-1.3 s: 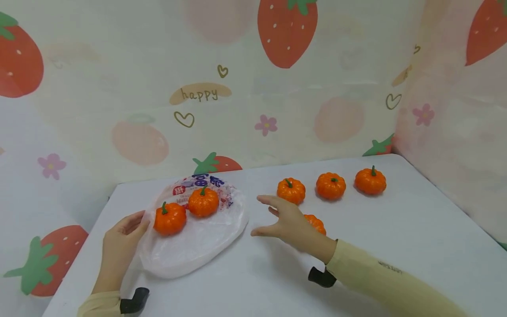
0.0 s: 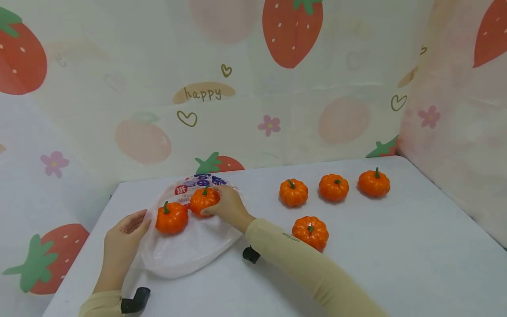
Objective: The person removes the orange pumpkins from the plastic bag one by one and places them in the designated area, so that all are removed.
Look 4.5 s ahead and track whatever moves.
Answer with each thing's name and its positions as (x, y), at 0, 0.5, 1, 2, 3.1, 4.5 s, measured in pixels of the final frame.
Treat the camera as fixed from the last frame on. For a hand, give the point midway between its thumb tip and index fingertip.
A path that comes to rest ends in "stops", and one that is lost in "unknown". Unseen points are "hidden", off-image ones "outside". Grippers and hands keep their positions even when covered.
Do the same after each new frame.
small orange pumpkin: (204, 202) (204, 202) (204, 202) (206, 200) (271, 197) (356, 219)
right hand: (208, 195) (206, 195) (207, 195) (209, 194) (271, 191) (350, 213)

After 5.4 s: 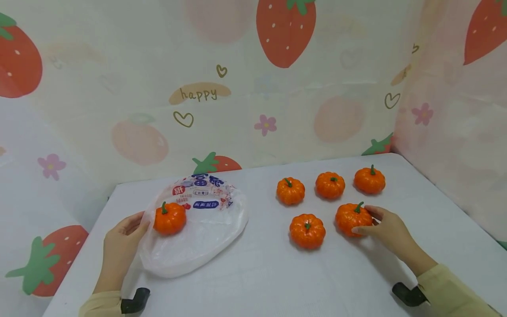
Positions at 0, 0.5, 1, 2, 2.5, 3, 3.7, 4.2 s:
small orange pumpkin: (170, 218) (170, 218) (170, 218) (170, 218) (169, 219) (168, 219) (192, 213) (214, 204)
right hand: (349, 213) (335, 197) (264, 198) (181, 208) (174, 209) (173, 211) (194, 204) (216, 197)

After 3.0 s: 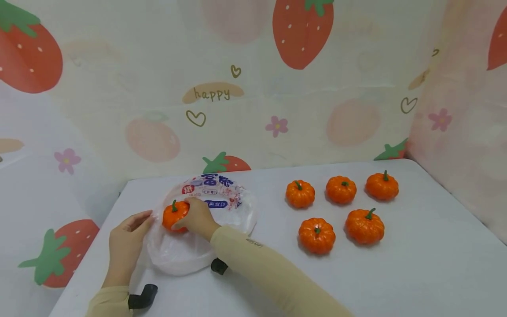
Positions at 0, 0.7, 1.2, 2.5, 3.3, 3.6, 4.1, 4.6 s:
small orange pumpkin: (177, 217) (201, 212) (224, 205) (292, 200) (336, 194) (351, 196) (378, 194) (404, 202)
right hand: (182, 209) (203, 204) (226, 197) (290, 193) (330, 188) (346, 189) (372, 187) (399, 192)

